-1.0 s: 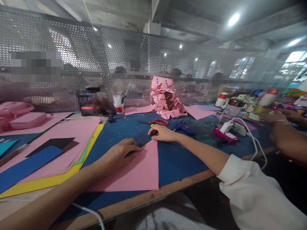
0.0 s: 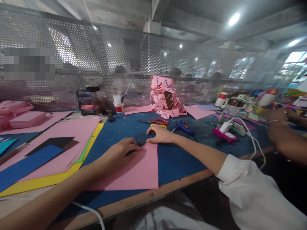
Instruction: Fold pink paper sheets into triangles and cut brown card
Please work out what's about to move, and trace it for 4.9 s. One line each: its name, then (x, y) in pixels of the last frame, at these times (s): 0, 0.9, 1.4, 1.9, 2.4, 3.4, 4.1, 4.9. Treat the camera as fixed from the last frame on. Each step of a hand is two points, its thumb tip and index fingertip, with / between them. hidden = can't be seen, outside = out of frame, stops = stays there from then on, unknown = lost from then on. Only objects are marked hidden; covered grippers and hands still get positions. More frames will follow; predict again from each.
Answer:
left hand: (138, 151)/(144, 151) (138, 151)/(144, 151) (138, 151)/(143, 151) (140, 146)/(146, 146) (140, 147)/(145, 146) (138, 149)/(142, 149) (135, 151)/(140, 151) (134, 153)/(137, 153)
right hand: (148, 141)/(149, 134) (145, 143)/(147, 135) (147, 142)/(147, 135) (147, 141)/(147, 135) (146, 142)/(146, 135) (145, 143)/(146, 135) (141, 147)/(144, 136) (140, 147)/(144, 136)

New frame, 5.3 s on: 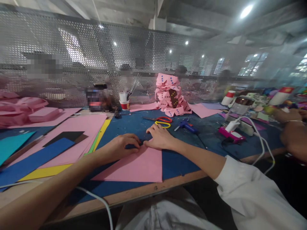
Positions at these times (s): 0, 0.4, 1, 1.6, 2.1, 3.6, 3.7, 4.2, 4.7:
pink paper sheet with a diagonal fold: (140, 165) (140, 165) (139, 165) (139, 165) (141, 161) (146, 156) stops
left hand: (139, 149)/(140, 150) (138, 150)/(139, 151) (139, 150)/(139, 151) (140, 151)/(142, 148) (140, 153)/(142, 146) (141, 146)/(145, 144) stops
right hand: (144, 143)/(147, 133) (144, 142)/(146, 134) (149, 139)/(148, 133) (153, 141)/(152, 139) (153, 141)/(155, 138) (149, 139)/(147, 138) (149, 138)/(147, 137) (152, 137)/(148, 135) (157, 135)/(148, 135)

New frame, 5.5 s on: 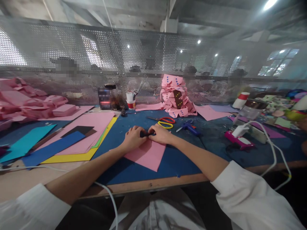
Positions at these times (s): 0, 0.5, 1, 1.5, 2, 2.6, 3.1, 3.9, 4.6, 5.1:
left hand: (145, 137)/(146, 134) (143, 137)/(145, 133) (142, 137)/(145, 132) (141, 138)/(145, 133) (139, 139)/(144, 134) (134, 141)/(142, 134) (132, 141)/(141, 134) (126, 143)/(136, 136) (124, 144)/(134, 137) (121, 146)/(129, 138)

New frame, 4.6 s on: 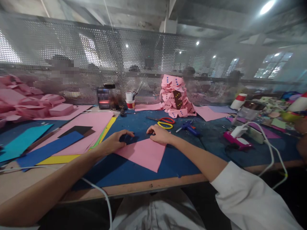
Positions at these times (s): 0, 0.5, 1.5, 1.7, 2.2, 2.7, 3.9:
pink paper sheet with a diagonal fold: (145, 153) (145, 153) (144, 153) (144, 153) (144, 153) (145, 153) (151, 155)
left hand: (124, 145)/(133, 137) (120, 146)/(128, 138) (115, 148)/(121, 139) (114, 148)/(120, 139) (113, 148)/(119, 140) (110, 149)/(119, 141) (145, 170)/(156, 146)
right hand: (151, 137)/(148, 134) (151, 137)/(148, 134) (152, 137)/(148, 134) (151, 137)/(148, 134) (151, 137)/(148, 134) (151, 137)/(148, 134) (157, 133)/(156, 135)

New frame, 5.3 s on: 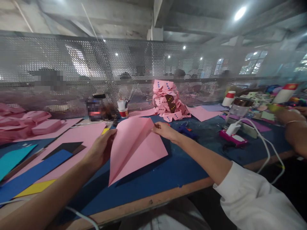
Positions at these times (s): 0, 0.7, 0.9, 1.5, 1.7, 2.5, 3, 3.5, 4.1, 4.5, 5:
pink paper sheet with a diagonal fold: (134, 147) (141, 146) (140, 151) (138, 173) (138, 175) (142, 177) (141, 180) (140, 184) (140, 182) stops
right hand: (150, 129)/(152, 127) (154, 122)/(153, 124) (152, 125)/(152, 126) (144, 138)/(145, 138) (144, 141)/(144, 141) (148, 132)/(147, 133) (147, 134)/(148, 135) (148, 137)/(148, 137) (146, 136)/(147, 137) (144, 134)/(146, 137) (144, 134)/(145, 137)

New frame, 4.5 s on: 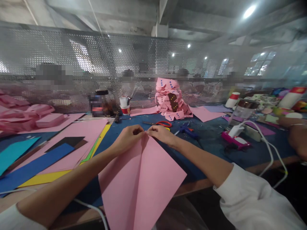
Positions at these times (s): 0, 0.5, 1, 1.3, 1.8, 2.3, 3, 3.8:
left hand: (145, 132)/(145, 135) (145, 132)/(144, 136) (144, 136)/(145, 138) (145, 136)/(146, 138) (141, 134)/(140, 134) (141, 149)/(144, 149) (140, 149)/(144, 147) (141, 149)/(144, 145)
right hand: (146, 132)/(147, 135) (145, 132)/(146, 135) (147, 135)/(148, 136) (147, 134)/(148, 135) (147, 137)/(148, 139) stops

